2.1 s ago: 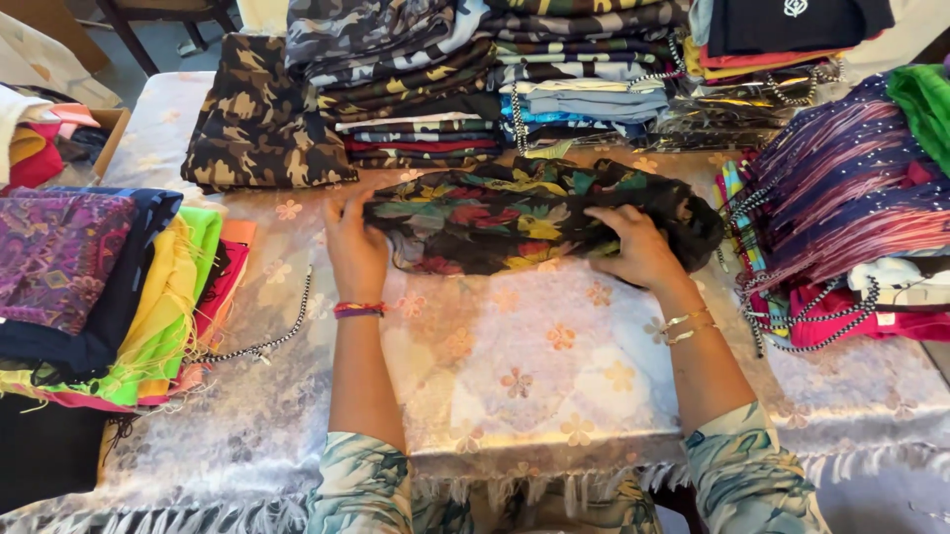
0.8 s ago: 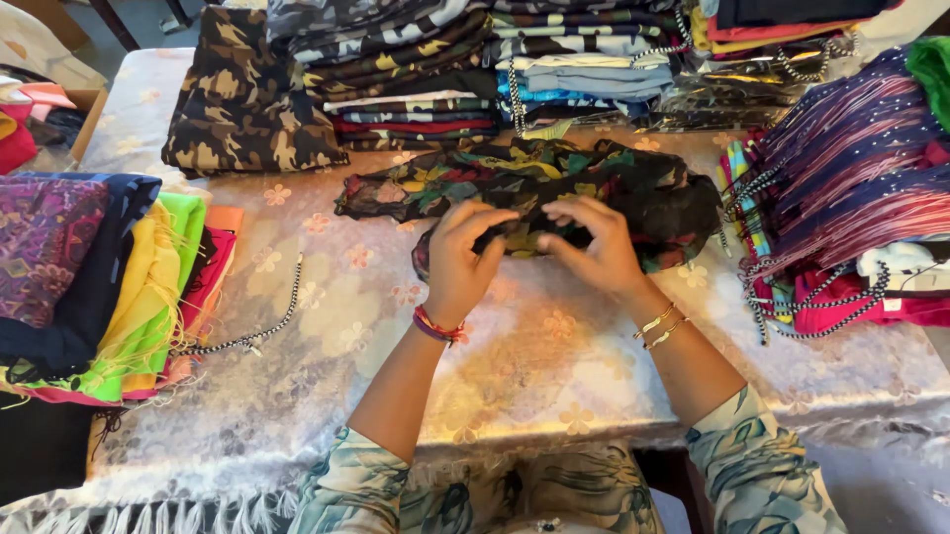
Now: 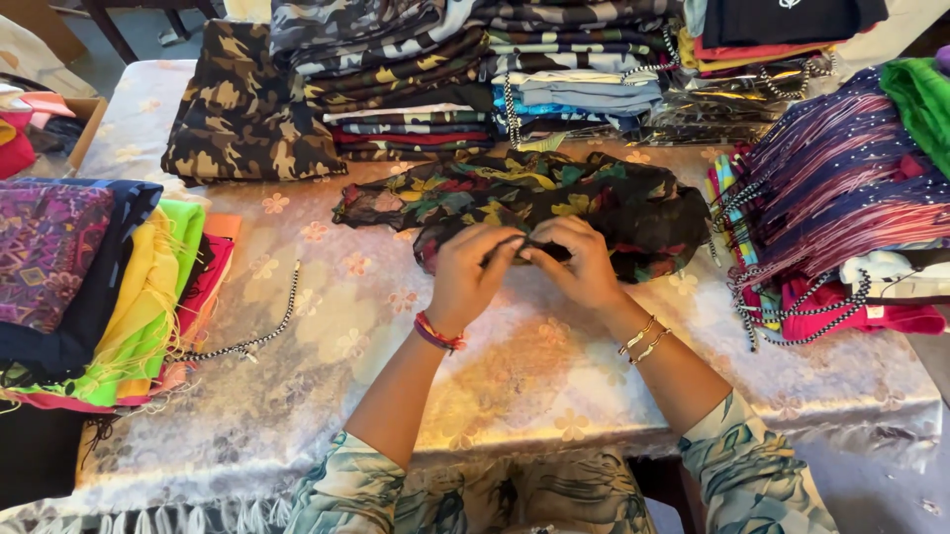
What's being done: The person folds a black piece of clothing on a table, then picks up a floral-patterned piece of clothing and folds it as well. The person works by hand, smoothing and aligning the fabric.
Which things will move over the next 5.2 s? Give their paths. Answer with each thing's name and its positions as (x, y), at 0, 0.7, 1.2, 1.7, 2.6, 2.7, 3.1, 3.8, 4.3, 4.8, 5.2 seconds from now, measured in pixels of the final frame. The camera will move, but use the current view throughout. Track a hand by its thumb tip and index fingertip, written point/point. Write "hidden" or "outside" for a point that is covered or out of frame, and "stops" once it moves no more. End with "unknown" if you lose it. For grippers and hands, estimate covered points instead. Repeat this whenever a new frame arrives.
black floral sheer scarf: (534, 196) (528, 209) (518, 198) (521, 196) (521, 199) (520, 202) (508, 206) (532, 199) (507, 211) (517, 208) (515, 218)
left hand: (516, 246)/(520, 235) (436, 205)/(442, 197) (217, 205)/(227, 191) (526, 267)/(513, 232) (456, 232)/(468, 204) (427, 224)/(441, 183) (367, 213)/(368, 164) (518, 263)/(518, 221) (392, 198)/(396, 185) (321, 180)/(319, 174) (483, 228)/(481, 226)
right hand: (529, 254)/(536, 243) (594, 220)/(591, 204) (675, 192)/(667, 164) (555, 254)/(552, 233) (560, 240)/(564, 228) (571, 232)/(574, 217) (638, 199)/(632, 176) (547, 268)/(540, 255) (548, 278)/(563, 265) (662, 189)/(674, 181) (545, 257)/(551, 208)

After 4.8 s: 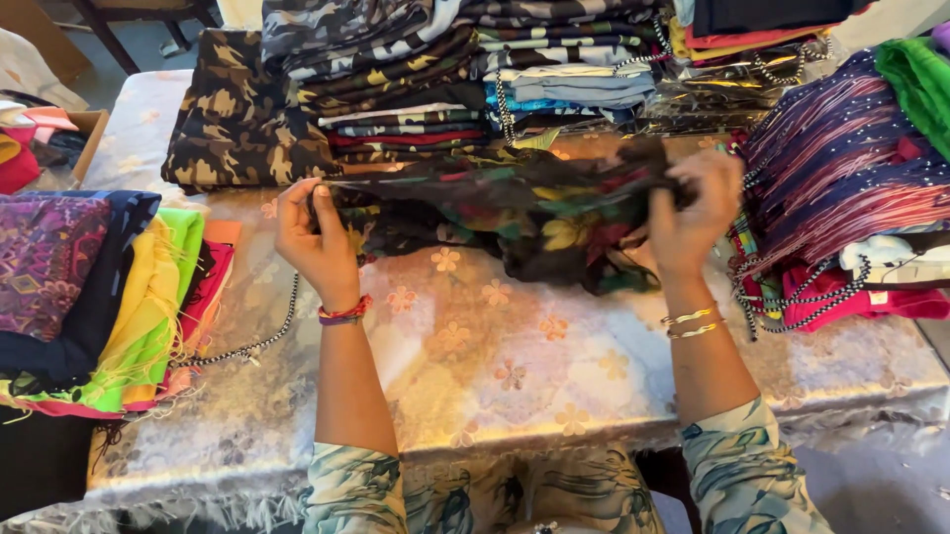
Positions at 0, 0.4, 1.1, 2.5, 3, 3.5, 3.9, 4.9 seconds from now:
black floral sheer scarf: (512, 211) (510, 220) (507, 213) (540, 222) (507, 232) (508, 226) (502, 224) (508, 293)
left hand: (320, 190)/(317, 185) (479, 231)/(478, 229) (528, 259)/(518, 258) (453, 218)/(459, 210) (434, 211)/(437, 204) (399, 202)/(401, 196) (305, 195)/(307, 192) (467, 277)/(492, 252)
right hand: (656, 186)/(667, 178) (542, 258)/(546, 209) (531, 272)/(533, 263) (691, 196)/(682, 176) (557, 253)/(556, 232) (571, 232)/(569, 219) (668, 188)/(664, 164) (578, 322)/(579, 311)

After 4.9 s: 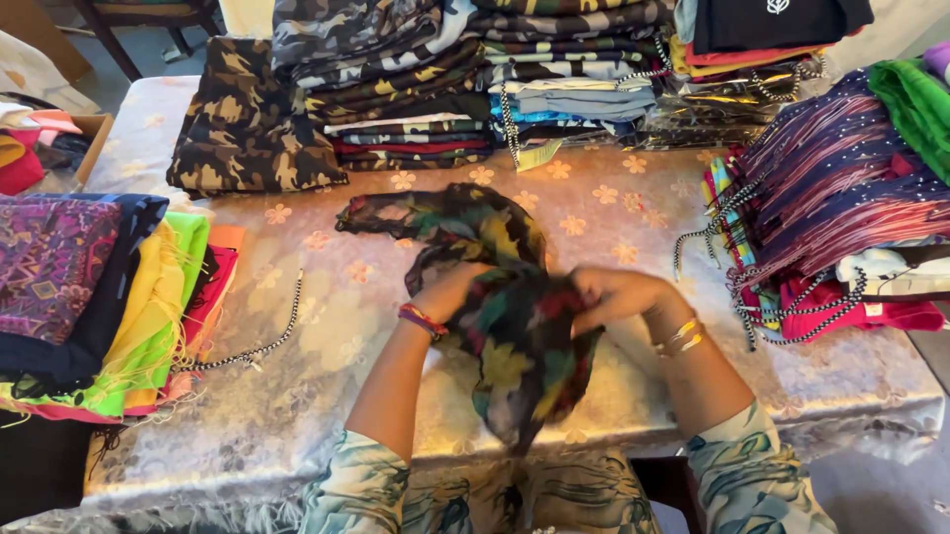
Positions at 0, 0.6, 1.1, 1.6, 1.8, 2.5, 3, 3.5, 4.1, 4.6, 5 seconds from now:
black floral sheer scarf: (508, 297) (501, 181) (506, 194) (498, 188) (496, 191) (517, 216) (500, 210) (498, 227) (491, 209) (487, 224) (475, 211)
left hand: (467, 280)/(493, 255) (316, 200)/(292, 186) (379, 207)/(357, 205) (476, 244)/(468, 216) (468, 244)/(465, 237) (508, 256)/(518, 225) (516, 247)/(510, 239) (440, 213)/(441, 202) (524, 258)/(527, 249) (422, 208)/(428, 198) (256, 200)/(246, 198)
right hand: (577, 327)/(578, 316) (760, 174)/(770, 170) (794, 182)/(801, 178) (796, 182)/(802, 176) (799, 182)/(806, 176) (584, 226)/(603, 202) (544, 253)/(546, 246) (556, 240)/(565, 231) (538, 259)/(542, 238) (495, 310)/(486, 277) (577, 251)/(586, 218)

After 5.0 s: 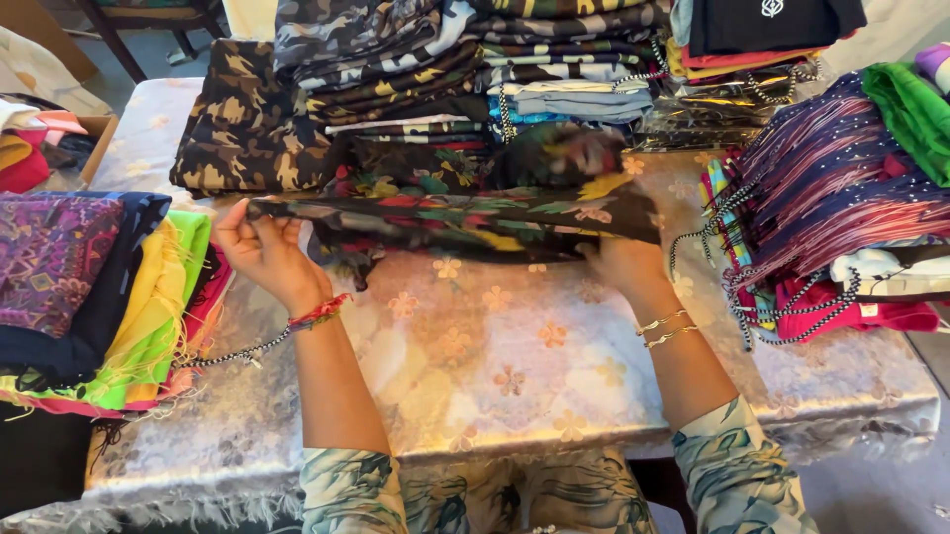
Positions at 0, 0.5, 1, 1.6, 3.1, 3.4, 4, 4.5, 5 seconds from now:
black floral sheer scarf: (475, 211) (453, 227) (474, 221) (464, 206) (427, 198) (446, 194) (430, 208) (428, 209) (435, 203)
left hand: (257, 205)/(248, 204) (217, 217)/(206, 212) (307, 202)/(297, 188) (367, 201)/(369, 184) (261, 200)/(254, 191) (422, 213)/(426, 201) (535, 257)/(540, 244) (530, 251)/(530, 227) (519, 246)/(512, 224)
right hand: (578, 249)/(586, 216) (604, 314)/(574, 291) (616, 252)/(627, 197) (543, 218)/(562, 186) (634, 189)/(630, 172) (643, 199)/(656, 159) (541, 271)/(530, 241) (540, 259)/(524, 242) (619, 187)/(603, 183)

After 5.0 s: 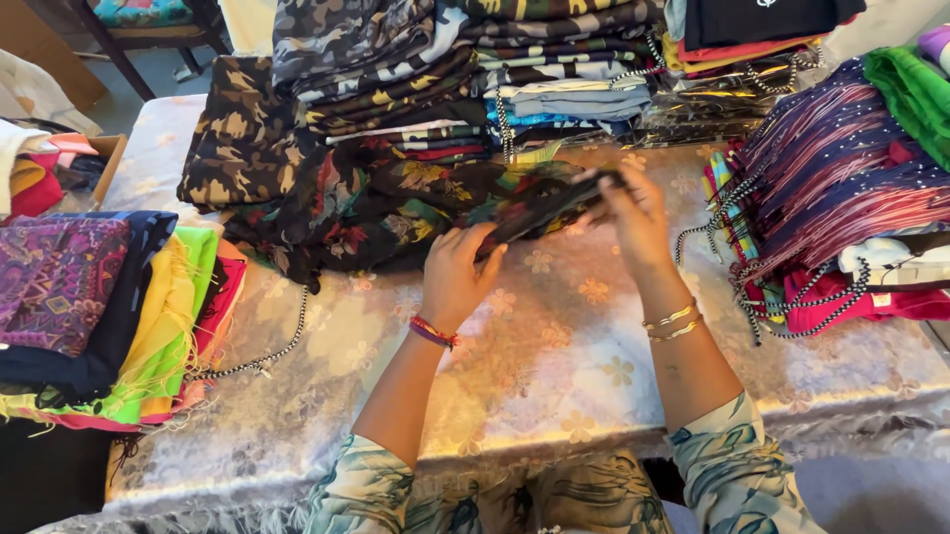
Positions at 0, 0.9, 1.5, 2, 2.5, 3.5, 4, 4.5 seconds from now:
black floral sheer scarf: (416, 208) (488, 200) (476, 206) (481, 218) (479, 203) (487, 211) (485, 205) (445, 206)
left hand: (501, 247)/(493, 225) (307, 228)/(308, 215) (494, 262)/(483, 228) (493, 286)/(503, 279) (490, 261)/(498, 252) (436, 234)/(434, 217) (375, 222)/(368, 206) (290, 230)/(275, 223)
right hand: (600, 183)/(584, 181) (795, 158)/(791, 147) (802, 159)/(792, 149) (810, 166)/(811, 151) (816, 164)/(805, 153) (814, 163)/(809, 152) (787, 152)/(768, 147) (606, 225)/(616, 160)

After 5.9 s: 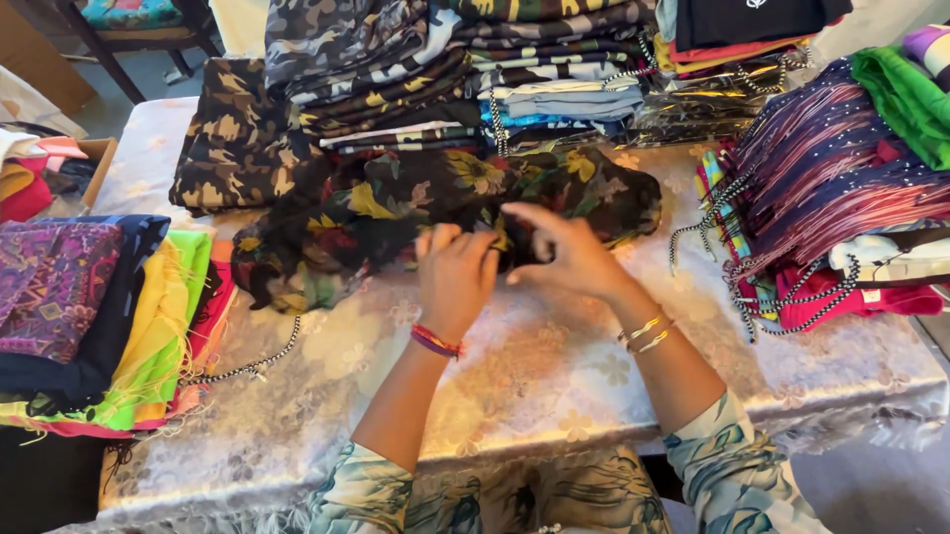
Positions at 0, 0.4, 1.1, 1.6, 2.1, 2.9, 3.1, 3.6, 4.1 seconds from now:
black floral sheer scarf: (438, 200) (444, 204) (450, 200) (493, 186) (527, 208) (530, 207) (538, 201) (523, 216) (493, 185)
left hand: (496, 251)/(493, 234) (500, 253)/(502, 232) (413, 230)/(411, 217) (339, 226)/(339, 216) (277, 231)/(267, 212) (294, 236)/(279, 211) (375, 271)/(385, 241) (359, 224)/(361, 204) (322, 250)/(320, 231)
right hand: (518, 270)/(513, 211) (519, 257)/(514, 246) (565, 205)/(564, 203) (698, 146)/(691, 149) (846, 154)/(827, 161) (829, 156)/(824, 155) (848, 164)/(828, 168) (711, 156)/(702, 155) (746, 147)/(735, 152)

